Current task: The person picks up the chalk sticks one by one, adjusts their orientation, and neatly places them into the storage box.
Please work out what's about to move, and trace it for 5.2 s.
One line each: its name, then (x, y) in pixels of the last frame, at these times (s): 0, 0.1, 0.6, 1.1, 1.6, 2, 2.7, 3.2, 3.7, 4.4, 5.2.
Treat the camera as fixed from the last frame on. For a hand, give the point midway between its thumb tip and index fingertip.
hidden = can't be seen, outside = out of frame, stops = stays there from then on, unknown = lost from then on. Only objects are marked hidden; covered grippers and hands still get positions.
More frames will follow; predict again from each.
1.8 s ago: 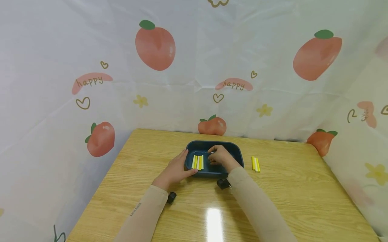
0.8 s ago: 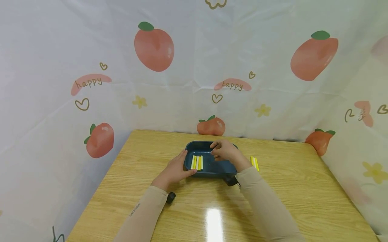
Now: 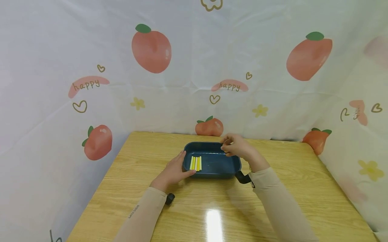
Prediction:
right hand: (219, 146) (220, 146) (230, 145) (242, 146) (249, 152) (253, 154) (254, 158) (254, 160) (255, 162) (255, 165) (257, 161)

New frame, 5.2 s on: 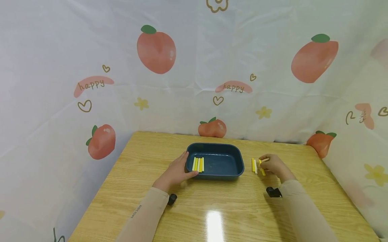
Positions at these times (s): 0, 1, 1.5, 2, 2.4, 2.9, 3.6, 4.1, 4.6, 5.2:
yellow chalk stick: (262, 167) (260, 159) (250, 154) (235, 154) (223, 154) (217, 159) (211, 162) (207, 165) stops
right hand: (260, 163) (257, 155) (247, 149) unknown

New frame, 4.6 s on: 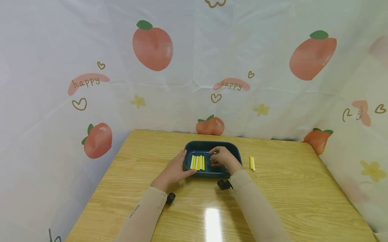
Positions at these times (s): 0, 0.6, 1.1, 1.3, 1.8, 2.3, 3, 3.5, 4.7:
right hand: (208, 157) (212, 155) (217, 154) (219, 154) (227, 156) (238, 154) (250, 152) (252, 153) (254, 159)

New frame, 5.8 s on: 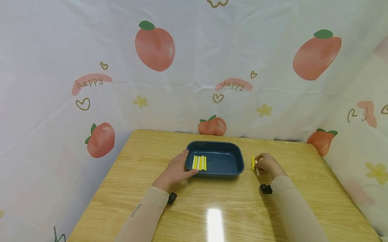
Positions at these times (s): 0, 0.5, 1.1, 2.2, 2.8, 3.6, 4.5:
white chalk stick: (257, 167) (260, 168) (262, 164) (252, 155) (242, 150) (225, 151) (217, 159)
right hand: (255, 164) (258, 164) (260, 159) (250, 150) (240, 146) (224, 146) (214, 154)

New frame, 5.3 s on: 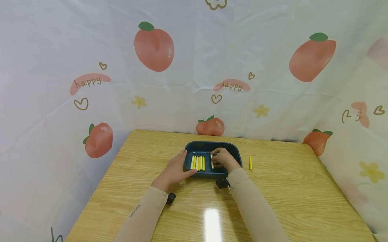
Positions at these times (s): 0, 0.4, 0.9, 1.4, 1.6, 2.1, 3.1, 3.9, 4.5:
right hand: (209, 158) (208, 158) (210, 156) (212, 154) (213, 153) (216, 151) (233, 152) (245, 153) (248, 154)

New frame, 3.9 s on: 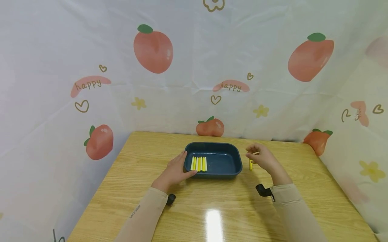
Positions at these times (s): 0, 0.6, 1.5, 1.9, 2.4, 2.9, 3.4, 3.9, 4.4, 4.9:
yellow chalk stick: (251, 164) (251, 164) (251, 164) (251, 164) (251, 164) (251, 165) (253, 163) (253, 159) (253, 154) (248, 151)
right hand: (244, 153) (247, 155) (250, 157) (249, 159) (248, 162) (249, 162) (250, 159) (251, 154) (250, 149) (245, 145)

